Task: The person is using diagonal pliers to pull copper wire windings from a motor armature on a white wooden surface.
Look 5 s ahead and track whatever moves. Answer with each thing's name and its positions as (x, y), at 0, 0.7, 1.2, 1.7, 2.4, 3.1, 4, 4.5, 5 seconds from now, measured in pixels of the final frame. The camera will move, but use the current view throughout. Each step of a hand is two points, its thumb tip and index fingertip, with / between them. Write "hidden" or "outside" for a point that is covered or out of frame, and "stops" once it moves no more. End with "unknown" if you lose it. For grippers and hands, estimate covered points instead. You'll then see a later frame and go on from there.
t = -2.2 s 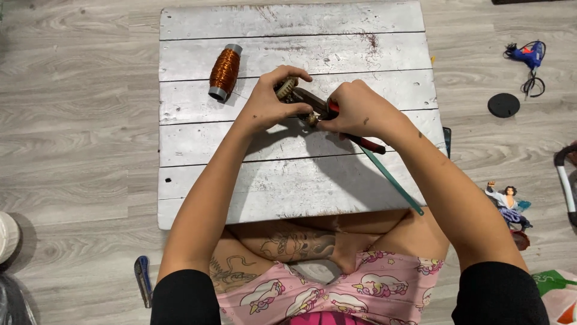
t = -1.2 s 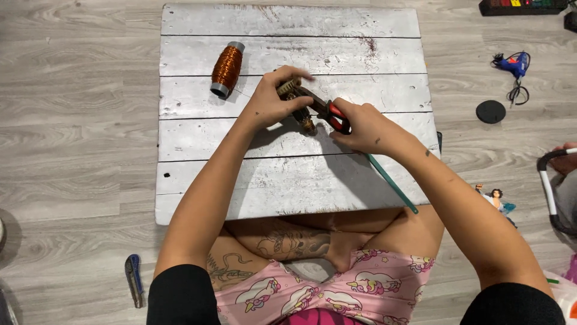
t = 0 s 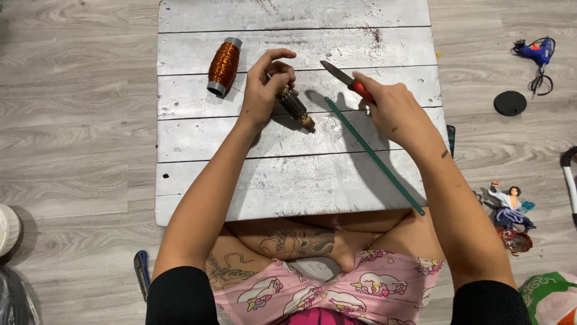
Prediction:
motor armature with cream fan: (292, 104) (299, 99) (302, 102) (296, 104) (282, 105) (294, 110) (292, 112) (299, 112) (306, 108)
red-handled diagonal pliers: (359, 88) (364, 63) (367, 56) (368, 163) (373, 104) (316, 81) (350, 62) (321, 95) (324, 91)
teal hacksaw blade: (374, 156) (361, 161) (366, 166) (351, 164) (372, 133) (381, 134) stops
left hand: (287, 79)/(295, 54) (292, 92)/(303, 59) (295, 98)/(305, 65) (284, 99)/(299, 57) (268, 99)/(282, 49) (282, 106)/(298, 56) (284, 104)/(295, 66) (296, 107)/(300, 54) (294, 87)/(288, 70)
right hand: (364, 103)/(357, 87) (364, 73)/(362, 45) (364, 70)/(363, 66) (368, 181)/(373, 151) (362, 117)/(376, 97) (307, 102)/(313, 76) (342, 76)/(349, 56) (317, 107)/(324, 76) (325, 96)/(329, 75)

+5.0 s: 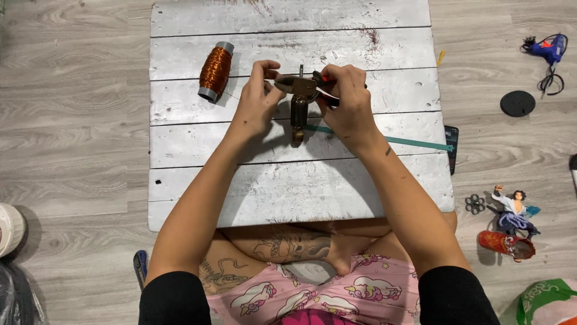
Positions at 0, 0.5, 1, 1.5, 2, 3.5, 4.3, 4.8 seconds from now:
motor armature with cream fan: (299, 107) (300, 92) (279, 74) (281, 73) (277, 75) (274, 80) stops
red-handled diagonal pliers: (317, 89) (326, 73) (335, 69) (329, 74) (324, 83) (318, 93) stops
left hand: (286, 86)/(281, 68) (308, 99)/(307, 102) (279, 76)/(292, 66) (279, 75)/(294, 72) (268, 78)/(290, 76) (272, 86)/(290, 77) (272, 89)/(287, 83) (262, 86)/(279, 68)
right hand: (321, 95)/(321, 73) (328, 84)/(334, 54) (342, 79)/(337, 50) (332, 82)/(328, 53) (325, 89)/(322, 64) (312, 102)/(310, 79) (318, 104)/(316, 72) (313, 106)/(313, 87)

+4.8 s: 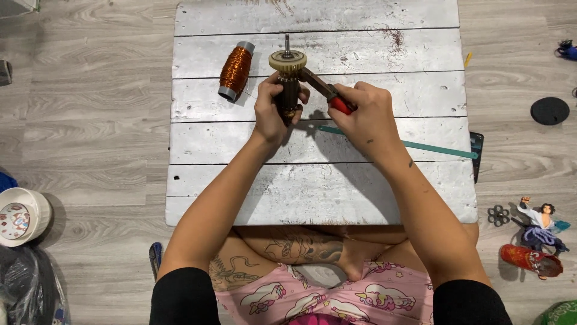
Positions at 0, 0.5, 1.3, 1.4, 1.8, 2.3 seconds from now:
motor armature with cream fan: (288, 80) (294, 69) (298, 67) stops
left hand: (280, 85)/(298, 68) (302, 78)/(298, 68) (298, 69)/(315, 64) (298, 69)/(316, 64) (291, 68)/(308, 73) (295, 68)/(311, 72)
right hand: (330, 106)/(331, 87) (330, 103)/(333, 82) (327, 104)/(332, 117) (327, 106)/(336, 120) (324, 111)/(329, 126) (323, 109)/(329, 125)

